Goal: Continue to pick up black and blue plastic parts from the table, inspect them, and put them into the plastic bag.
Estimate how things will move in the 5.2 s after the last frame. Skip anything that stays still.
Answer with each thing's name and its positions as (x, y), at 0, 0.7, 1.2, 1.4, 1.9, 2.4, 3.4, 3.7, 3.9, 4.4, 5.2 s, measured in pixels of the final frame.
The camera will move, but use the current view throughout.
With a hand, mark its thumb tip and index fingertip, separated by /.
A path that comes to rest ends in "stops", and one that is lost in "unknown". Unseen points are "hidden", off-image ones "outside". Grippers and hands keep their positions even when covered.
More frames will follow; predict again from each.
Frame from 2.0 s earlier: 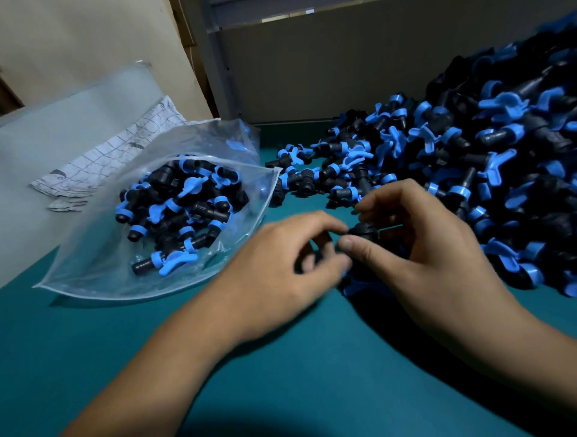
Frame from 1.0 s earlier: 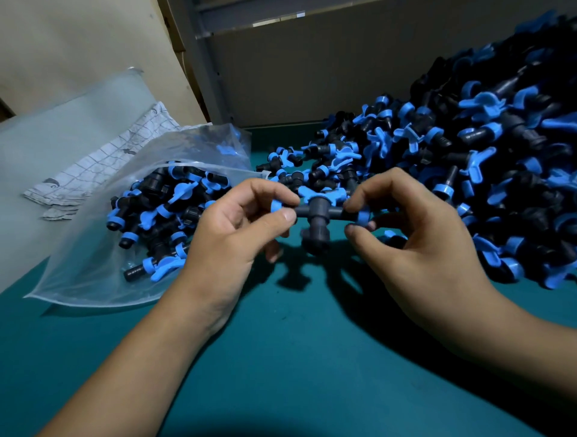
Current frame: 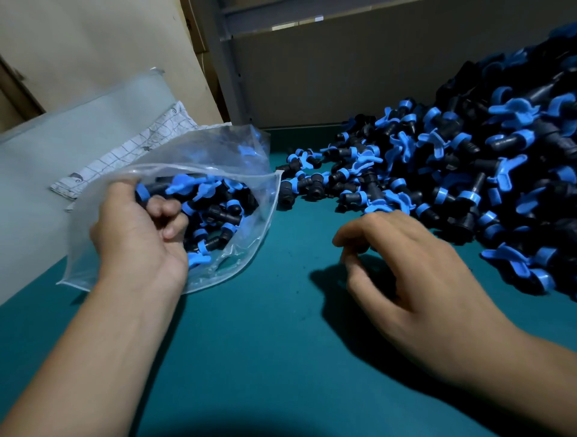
black and blue plastic tee valve: (176, 187) (164, 182) hidden hidden hidden hidden hidden hidden hidden hidden hidden
black and blue plastic tee valve: (419, 247) (419, 247) (369, 265) (358, 252) (345, 225) (350, 223) (174, 190) (177, 176) (172, 178) hidden hidden
left hand: (147, 178)/(144, 183) (167, 188)/(174, 194) (367, 285)/(364, 257) (344, 253)/(345, 235) (311, 205)/(311, 235) (318, 236)/(318, 213) (152, 203)/(152, 205) (156, 182)/(153, 186) (171, 182)/(180, 172) (183, 197)/(211, 184) (294, 257)/(326, 270)
right hand: (351, 264)/(343, 247) (362, 279)/(342, 244) (382, 260)/(362, 221) (374, 254)/(365, 216) (371, 212)/(370, 233) (377, 234)/(380, 221) (355, 238)/(357, 251) (357, 238)/(356, 252) (356, 237)/(355, 251) (400, 221)/(425, 179) (385, 235)/(411, 193)

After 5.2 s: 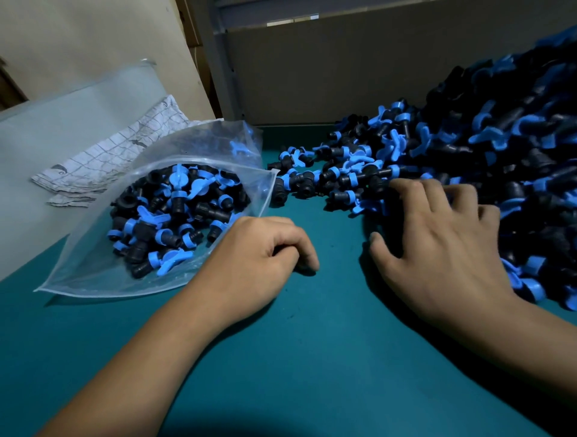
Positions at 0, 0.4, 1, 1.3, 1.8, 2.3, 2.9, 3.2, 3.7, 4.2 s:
black and blue plastic tee valve: hidden (340, 243) (344, 233) (315, 232) (329, 213) (332, 222) (234, 222) (177, 190) (162, 173) (169, 183)
left hand: (284, 254)/(316, 268) (287, 244)/(308, 261) (337, 244)/(337, 221) (303, 215)/(296, 212) (302, 219)/(301, 212) (300, 205)/(297, 213) (221, 195)/(217, 198) (145, 182)/(138, 185) (160, 169)/(156, 174) (178, 170)/(185, 174)
right hand: (375, 234)/(402, 192) (347, 253)/(352, 217) (347, 232)/(351, 226) (326, 265)/(338, 239) (359, 216)/(363, 207) (367, 210)/(372, 226) (348, 238)/(350, 244) (353, 235)/(353, 238) stops

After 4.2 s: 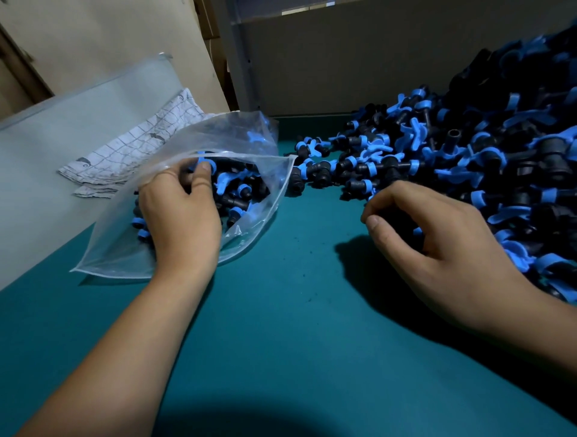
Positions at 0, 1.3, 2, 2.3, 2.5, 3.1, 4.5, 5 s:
black and blue plastic tee valve: hidden hidden (315, 242) (324, 234) (323, 242) (350, 187) (350, 200) (254, 219)
left hand: (200, 159)/(206, 163) (306, 194)/(314, 200) (320, 228)/(319, 214) (332, 234)/(308, 239) (348, 248)/(335, 220) (309, 188)/(311, 184) (319, 200)/(314, 194) (244, 173)/(244, 194)
right hand: (372, 221)/(372, 225) (402, 205)/(419, 182) (335, 272)/(339, 245) (391, 246)/(386, 226) (381, 229)/(375, 214) (369, 206)/(377, 176) (381, 192)/(386, 203) (327, 266)/(330, 254)

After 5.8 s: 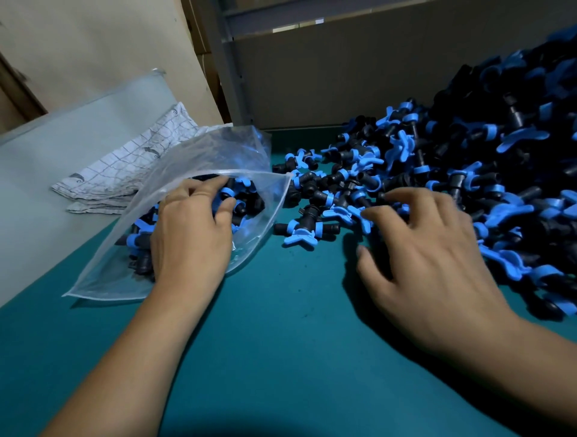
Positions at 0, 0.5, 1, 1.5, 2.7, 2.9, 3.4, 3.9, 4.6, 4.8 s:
black and blue plastic tee valve: (306, 228) (306, 228) (306, 228) (303, 226) (331, 210) (334, 222) (345, 229) (337, 209) (332, 218) (336, 237)
left hand: (227, 194)/(222, 172) (230, 210)/(219, 170) (222, 184)/(222, 184) (326, 243)/(322, 219) (282, 208)/(291, 212) (288, 217)/(297, 216) (313, 205)/(318, 220) (297, 177)/(293, 207) (294, 226)/(290, 214) (295, 248)/(294, 237)
right hand: (364, 248)/(373, 227) (349, 270)/(355, 261) (370, 256)/(376, 256) (364, 266)/(378, 272) (353, 251)/(370, 218) (351, 254)/(367, 199) (361, 241)/(372, 243) (368, 223)/(365, 218) (357, 246)/(367, 232) (371, 253)/(378, 241)

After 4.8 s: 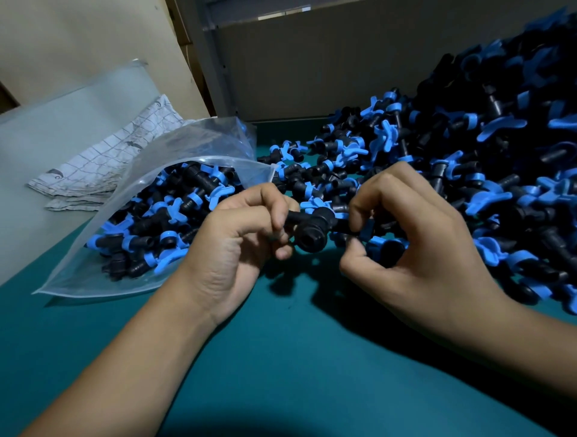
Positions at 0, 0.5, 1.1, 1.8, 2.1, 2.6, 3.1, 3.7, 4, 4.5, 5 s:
black and blue plastic tee valve: (316, 226) (295, 225) (133, 191) hidden hidden hidden hidden hidden hidden hidden hidden
black and blue plastic tee valve: (323, 214) (323, 214) (323, 214) (323, 214) (301, 230) (313, 214) (324, 200) (326, 209) (318, 203) (311, 208) (173, 206)
left hand: (276, 239)/(275, 228) (278, 198)/(280, 204) (128, 195)/(125, 191) (195, 183)/(206, 176) (306, 222)/(299, 221) (292, 211)/(292, 203) (301, 197)/(304, 200) (294, 189)/(288, 214) (283, 215)/(284, 193) (271, 195)/(280, 201) (145, 179)/(143, 187)
right hand: (353, 242)/(359, 229) (317, 254)/(328, 241) (326, 255)/(324, 255) (346, 241)/(358, 215) (347, 240)/(361, 206) (361, 230)/(353, 205) (349, 206)/(345, 201) (368, 183)/(361, 212) (353, 213)/(352, 199) (342, 215)/(350, 234) (337, 255)/(325, 268)

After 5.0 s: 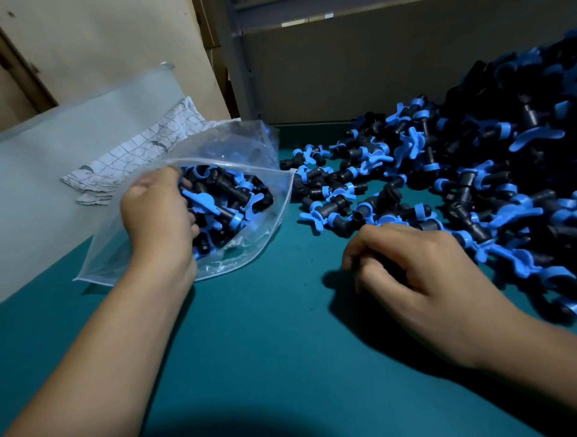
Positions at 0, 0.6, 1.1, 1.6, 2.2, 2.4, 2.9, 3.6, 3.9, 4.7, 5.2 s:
black and blue plastic tee valve: (206, 205) (165, 187) hidden hidden hidden hidden hidden hidden hidden hidden hidden
black and blue plastic tee valve: (325, 213) (325, 213) (325, 213) (350, 232) (359, 219) (355, 222) (347, 205) (252, 217) (195, 203) (188, 200) hidden
left hand: (179, 179)/(178, 186) (168, 170)/(162, 179) (207, 174)/(218, 178) (343, 254)/(338, 229) (328, 200)/(322, 213) (321, 185)/(319, 208) (313, 214)/(310, 200) (250, 166)/(242, 191) (164, 197)/(162, 192) (202, 190)/(202, 190) (207, 186)/(216, 185)
right hand: (364, 260)/(351, 272) (373, 241)/(381, 213) (371, 250)/(378, 225) (376, 221)/(380, 207) (390, 196)/(398, 197) (384, 202)/(382, 211) (371, 220)/(379, 205) (359, 232)/(352, 231) (364, 235)/(353, 230) (366, 247)/(358, 233) (354, 261)/(375, 244)

